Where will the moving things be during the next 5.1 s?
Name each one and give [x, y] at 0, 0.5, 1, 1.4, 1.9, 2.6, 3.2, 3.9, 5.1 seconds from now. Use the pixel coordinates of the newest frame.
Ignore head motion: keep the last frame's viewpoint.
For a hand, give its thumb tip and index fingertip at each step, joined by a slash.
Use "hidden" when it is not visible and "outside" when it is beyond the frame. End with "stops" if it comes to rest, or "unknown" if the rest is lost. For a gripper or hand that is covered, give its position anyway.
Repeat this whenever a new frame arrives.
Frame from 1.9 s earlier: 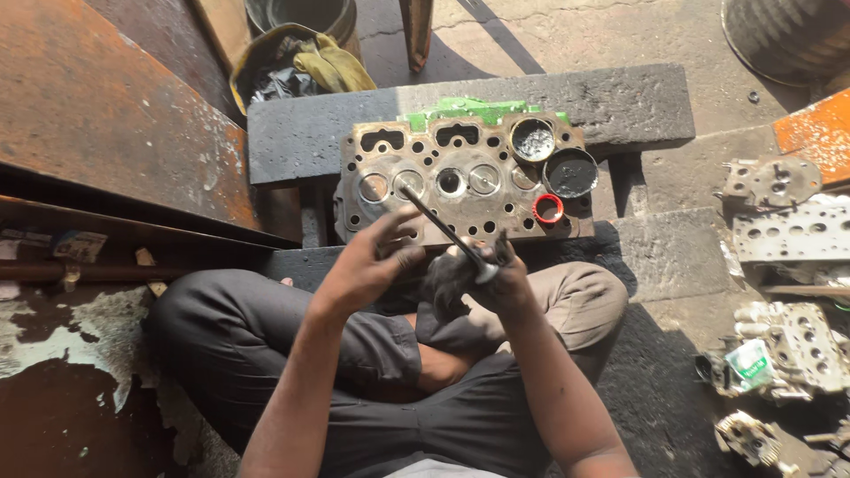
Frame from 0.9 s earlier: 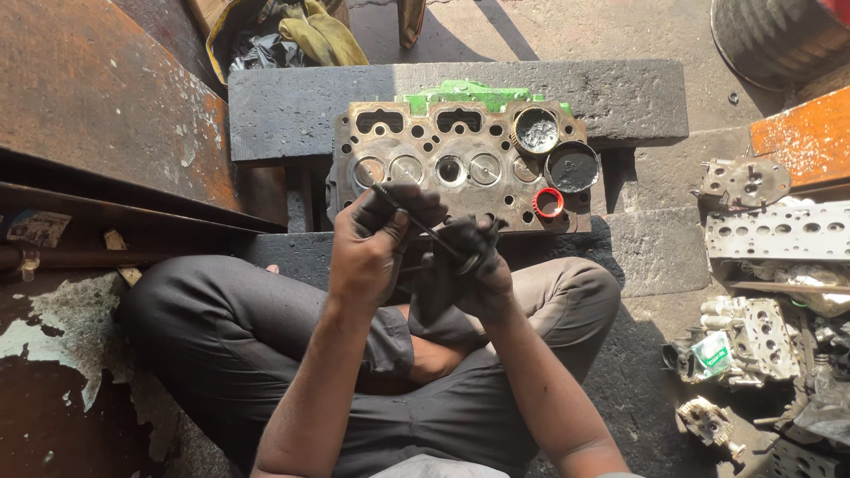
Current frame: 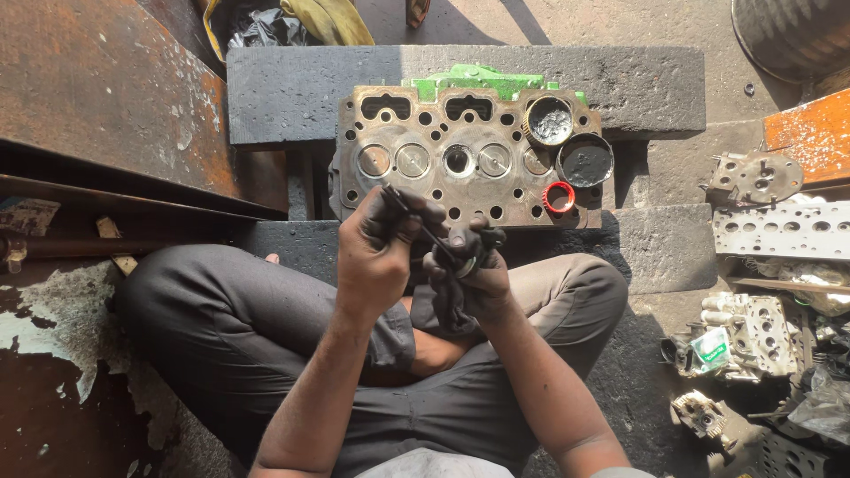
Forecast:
metal engine valve: [432, 235] [433, 235] [376, 139] [378, 133] stops
greasy grey-black rag: [458, 272] [445, 275] [459, 263] [473, 264] [468, 238] [463, 265] [460, 264] [460, 255] [415, 265]
left hand: [416, 219]/[422, 206] [438, 227]/[424, 216] [409, 140]/[394, 127] [388, 122]/[370, 109] outside/[698, 462] unknown
right hand: [465, 271]/[476, 222] [457, 271]/[456, 212] [480, 266]/[456, 218] [494, 266]/[467, 215] [482, 260]/[460, 213] [481, 268]/[459, 219] [474, 264]/[453, 215] [479, 256]/[454, 206] [443, 307]/[441, 291]

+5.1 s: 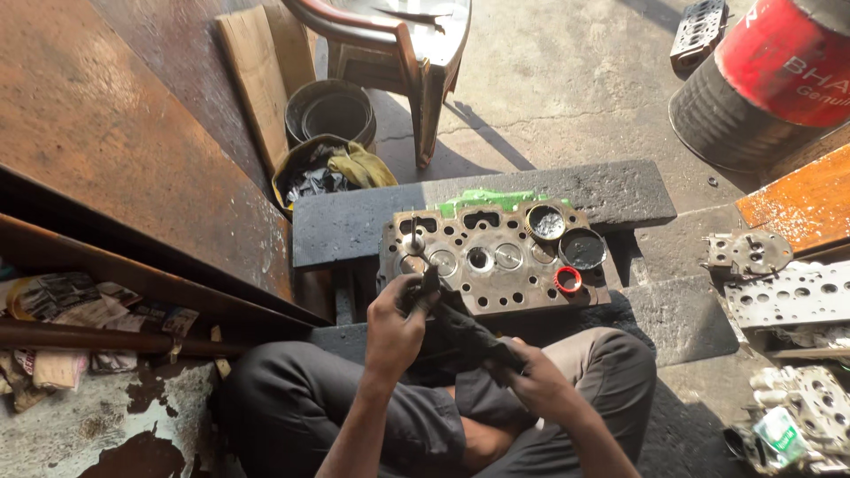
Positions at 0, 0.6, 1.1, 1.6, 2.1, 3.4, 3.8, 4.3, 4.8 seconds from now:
greasy grey-black rag: [458, 332] [500, 279] [501, 271] [497, 283] [468, 258] [474, 264] [497, 277] [492, 280] [472, 275]
left hand: [434, 298]/[428, 282] [480, 375]/[469, 342] [477, 379]/[467, 348] [470, 385]/[466, 352] stops
right hand: [485, 369]/[481, 356] [488, 264]/[479, 254] [481, 255]/[488, 262] [482, 275]/[487, 272] [478, 243]/[481, 253] [472, 243]/[477, 251] [484, 254]/[486, 254] [478, 261]/[481, 259] [478, 253]/[482, 254]

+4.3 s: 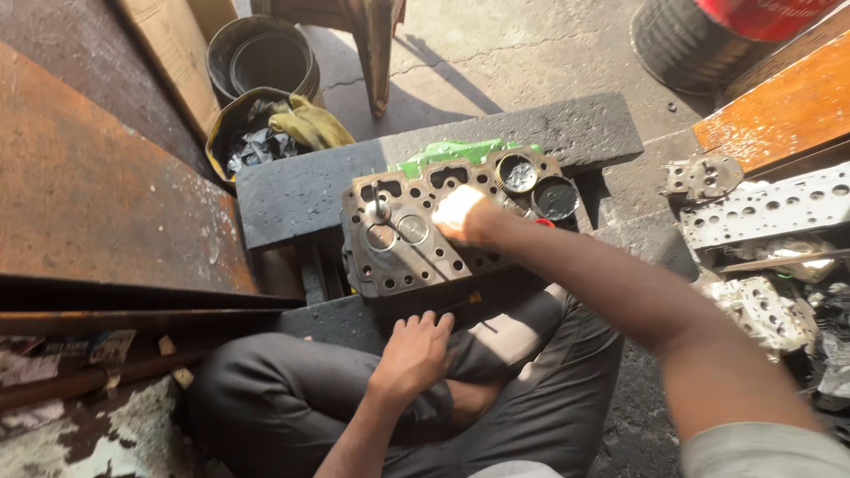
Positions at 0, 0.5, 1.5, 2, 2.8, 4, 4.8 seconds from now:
greasy grey-black rag: [465, 242] [444, 238] [471, 259] [471, 243] [440, 240] [439, 315] [466, 241]
left hand: [449, 351]/[445, 318] [450, 353]/[447, 320] [451, 351]/[447, 323] [447, 351]/[447, 320] [451, 343]/[445, 314] [435, 292]/[428, 274] [450, 339]/[442, 331]
right hand: [449, 224]/[452, 222] [448, 215]/[453, 215] [441, 219]/[450, 226] [448, 222]/[452, 222] [446, 205]/[443, 210] [466, 329]/[463, 314] [452, 225]/[460, 226]

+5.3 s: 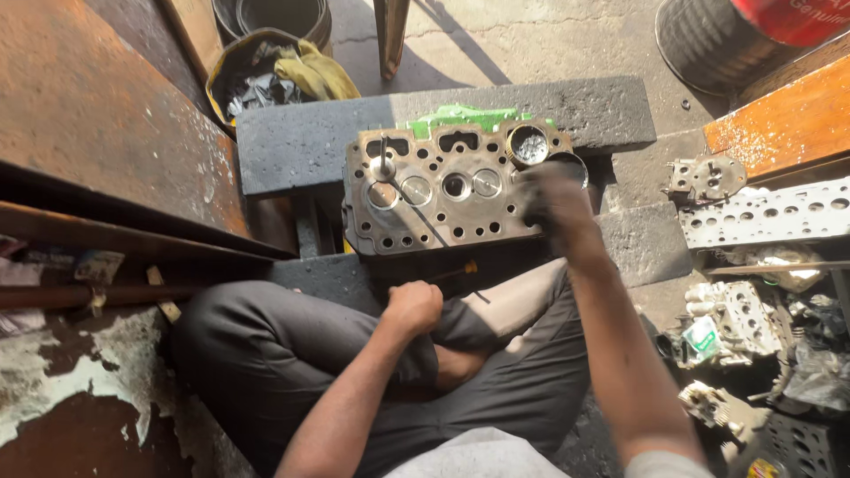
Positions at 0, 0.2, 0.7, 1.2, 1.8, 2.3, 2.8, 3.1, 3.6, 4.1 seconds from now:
greasy grey-black rag: [538, 199] [678, 231] [621, 253] stops
dark navy cloth: hidden [456, 292] [461, 287] [500, 242] [474, 159] [471, 195] [463, 202] [476, 261] [472, 268] [435, 283]
left hand: [429, 312]/[429, 307] [438, 320]/[426, 305] [442, 270]/[443, 255] [464, 268]/[452, 244] [460, 288]/[452, 266] [459, 293]/[455, 273] [455, 278]/[446, 246] [458, 263]/[427, 201] [421, 256]/[425, 231] [415, 235]/[415, 237]
right hand: [551, 181]/[534, 177] [644, 221]/[650, 222] [469, 312]/[479, 255] [515, 243]/[498, 227] [467, 199]/[470, 197] [470, 175]/[471, 180] [454, 167]/[451, 174] [501, 244]/[475, 253] [528, 260]/[519, 246] [464, 321]/[450, 293]

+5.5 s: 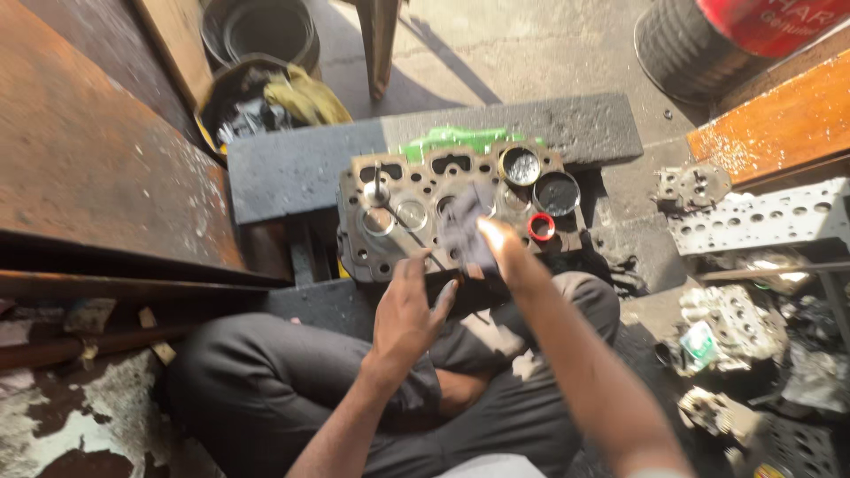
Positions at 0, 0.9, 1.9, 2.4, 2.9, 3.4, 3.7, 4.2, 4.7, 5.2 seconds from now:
metal engine valve: [377, 182] [377, 182] [377, 182] [377, 182] [377, 182] [447, 234] [478, 258] [503, 293] [504, 288] [493, 286]
dark navy cloth: [469, 226] [437, 313] [478, 270] [456, 199] [465, 226] [458, 270] [487, 290] [485, 319] [497, 315] [482, 320]
left hand: [454, 279]/[426, 249] [426, 261]/[415, 276] [467, 319]/[463, 257] [462, 319]/[477, 291] [396, 188]/[367, 166] [429, 212]/[438, 199] [479, 244]/[481, 235] [510, 278]/[510, 263] [517, 288]/[510, 275] [494, 278]/[507, 256]
right hand: [469, 212]/[453, 223] [472, 354]/[475, 330] [480, 273]/[475, 237] [456, 227]/[450, 218] [463, 195]/[453, 201] [484, 274]/[467, 233] [513, 297]/[482, 257] [500, 300]/[469, 272] [518, 316]/[479, 281] [518, 303]/[475, 270]

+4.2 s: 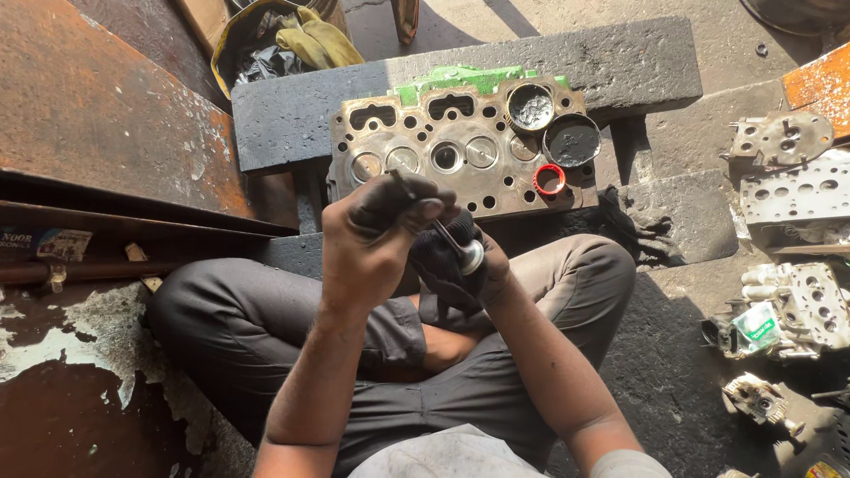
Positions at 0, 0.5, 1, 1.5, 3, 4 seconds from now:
metal engine valve: [444, 231] [437, 223] [426, 221] [429, 219] [435, 213] [340, 148]
dark navy cloth: [446, 266] [450, 256] [437, 260] [446, 261] [448, 241] [429, 257]
left hand: [433, 208]/[434, 193] [439, 219]/[429, 203] [411, 206]/[420, 181] [424, 209]/[412, 199] [422, 199]/[425, 185] [325, 138]/[329, 127]
right hand: [461, 247]/[436, 218] [470, 261]/[437, 224] [471, 248]/[437, 215] [472, 250]/[463, 219] [465, 248]/[471, 221] [419, 264]/[419, 234]

